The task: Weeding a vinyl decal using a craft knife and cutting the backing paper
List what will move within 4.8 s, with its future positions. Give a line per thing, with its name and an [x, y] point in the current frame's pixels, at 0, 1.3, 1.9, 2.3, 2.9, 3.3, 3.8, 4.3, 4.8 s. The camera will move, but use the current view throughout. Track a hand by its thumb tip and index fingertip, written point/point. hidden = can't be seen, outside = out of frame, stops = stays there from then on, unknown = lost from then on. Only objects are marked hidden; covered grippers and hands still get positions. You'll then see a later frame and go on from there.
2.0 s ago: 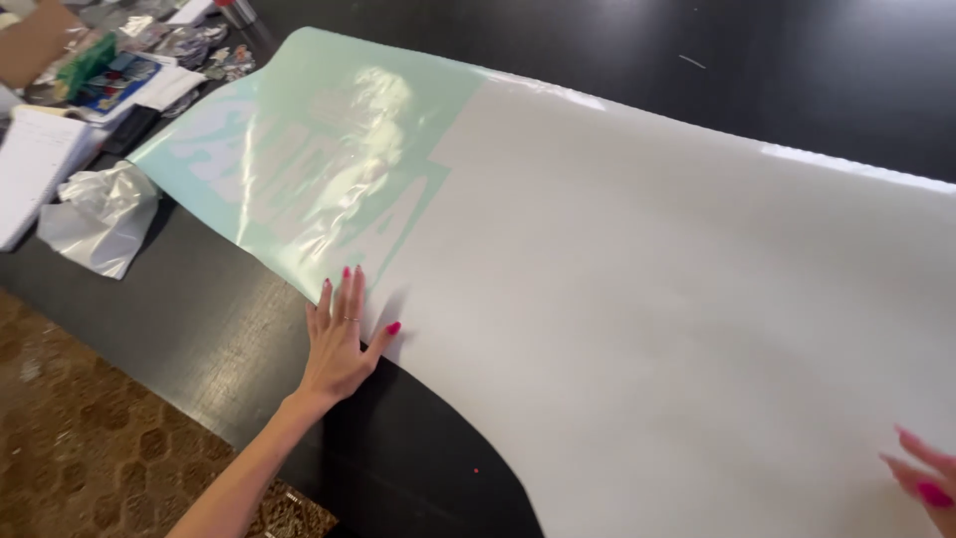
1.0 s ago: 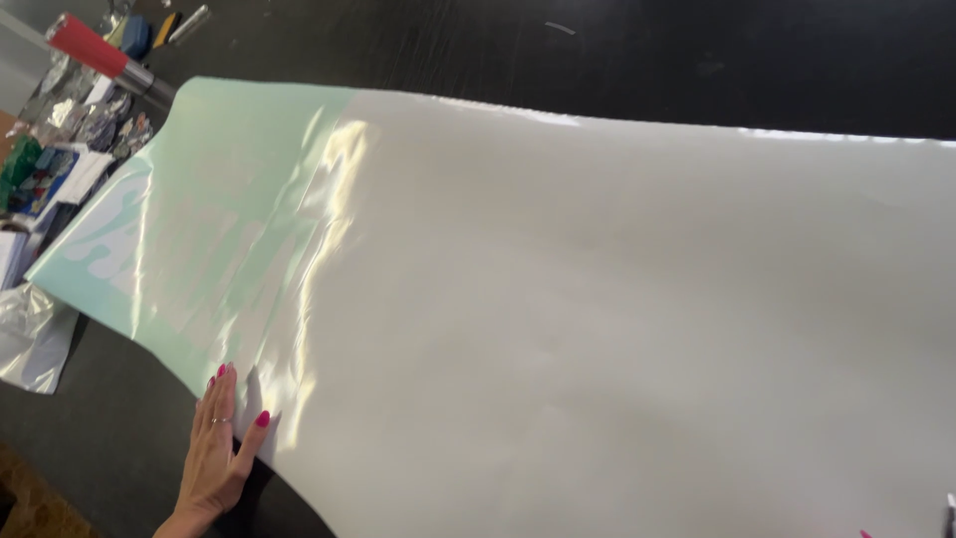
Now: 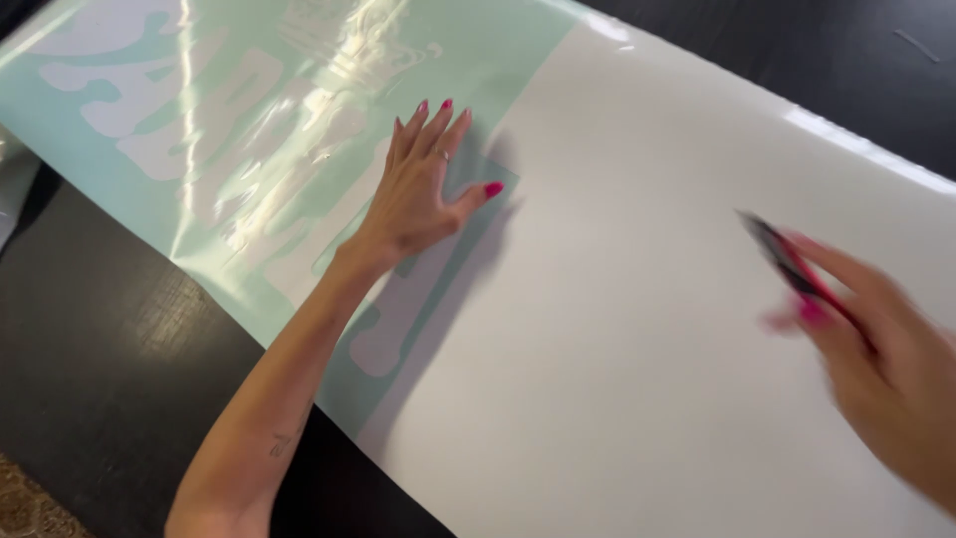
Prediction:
red and black craft knife: [804, 279] [531, 135] [609, 170] [656, 193] [745, 227] [754, 246] [814, 281] [848, 309] [869, 315]
left hand: [496, 185]/[467, 110] [506, 178]/[469, 106] [508, 182]/[484, 110] [513, 184]/[495, 114] [516, 185]/[504, 118] [520, 186]/[505, 118] [516, 185]/[504, 120] [515, 185]/[505, 121] [528, 186]/[531, 105]
right hand: [817, 305]/[793, 241] [595, 141]/[518, 125] [690, 198]/[653, 209] [755, 230]/[656, 198] [821, 268]/[789, 287] [859, 297]/[744, 248] [933, 344]/[803, 267] outside/[849, 302] outside/[860, 295]

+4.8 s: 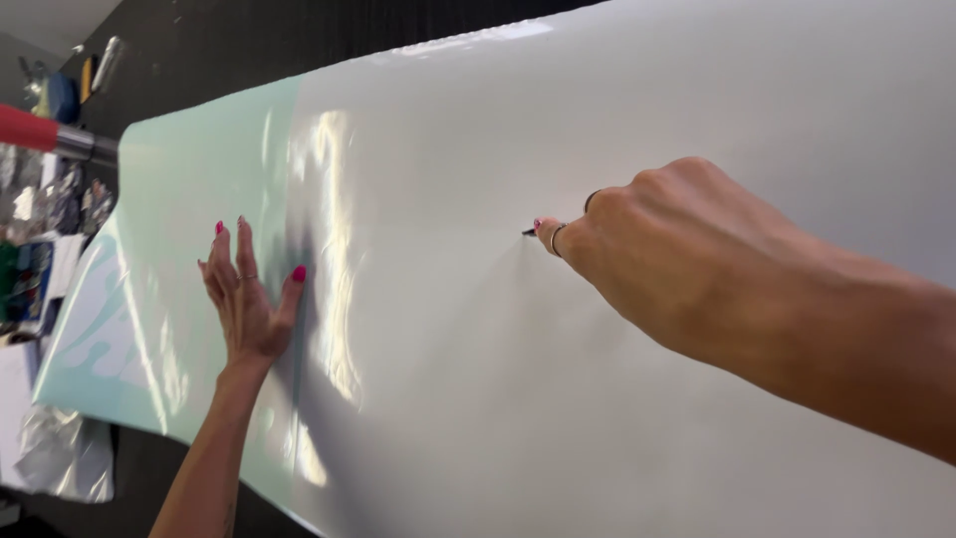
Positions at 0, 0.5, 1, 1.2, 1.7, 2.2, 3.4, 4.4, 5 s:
red and black craft knife: [538, 233] [559, 244] [554, 252] [547, 242] [580, 262] [565, 259] [585, 264] [723, 267] [947, 270]
left hand: [299, 270]/[244, 223] [580, 498]/[526, 384] [564, 498]/[509, 385] [565, 493]/[505, 383] [593, 499]/[541, 377] [616, 490]/[563, 365] [575, 513]/[516, 398] [566, 517]/[514, 402] [579, 521]/[524, 395]
right hand: [704, 244]/[541, 212] [685, 229]/[561, 233] [640, 242]/[539, 235] [643, 235]/[553, 222] [618, 311]/[559, 251] [609, 330]/[543, 248] [646, 247]/[563, 256] [779, 255]/[678, 253] outside/[870, 251]

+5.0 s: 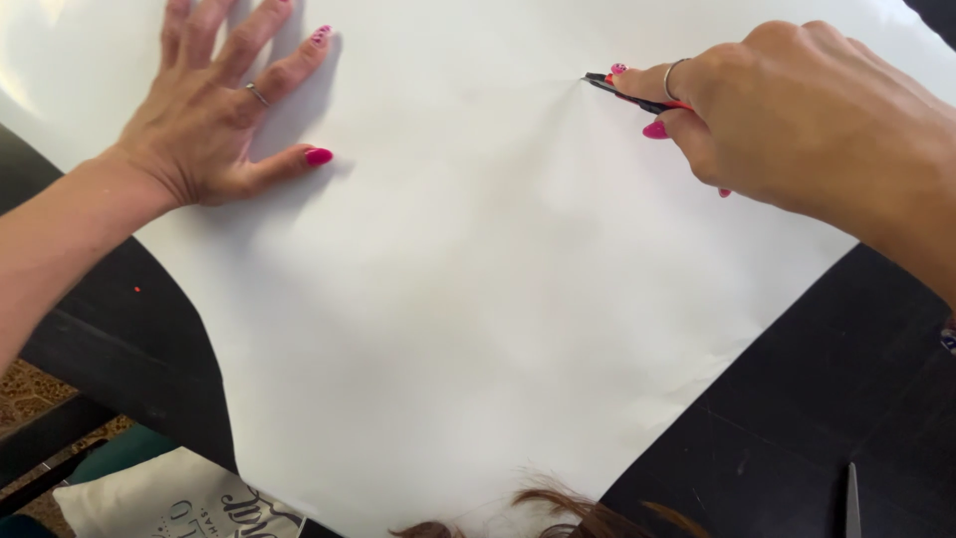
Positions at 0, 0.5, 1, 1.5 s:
red and black craft knife: [645, 100] [687, 137] [716, 169] [789, 222]
right hand: [692, 104]/[624, 77] [727, 151]/[665, 117] [782, 194]/[738, 173] [854, 267]/[797, 217]

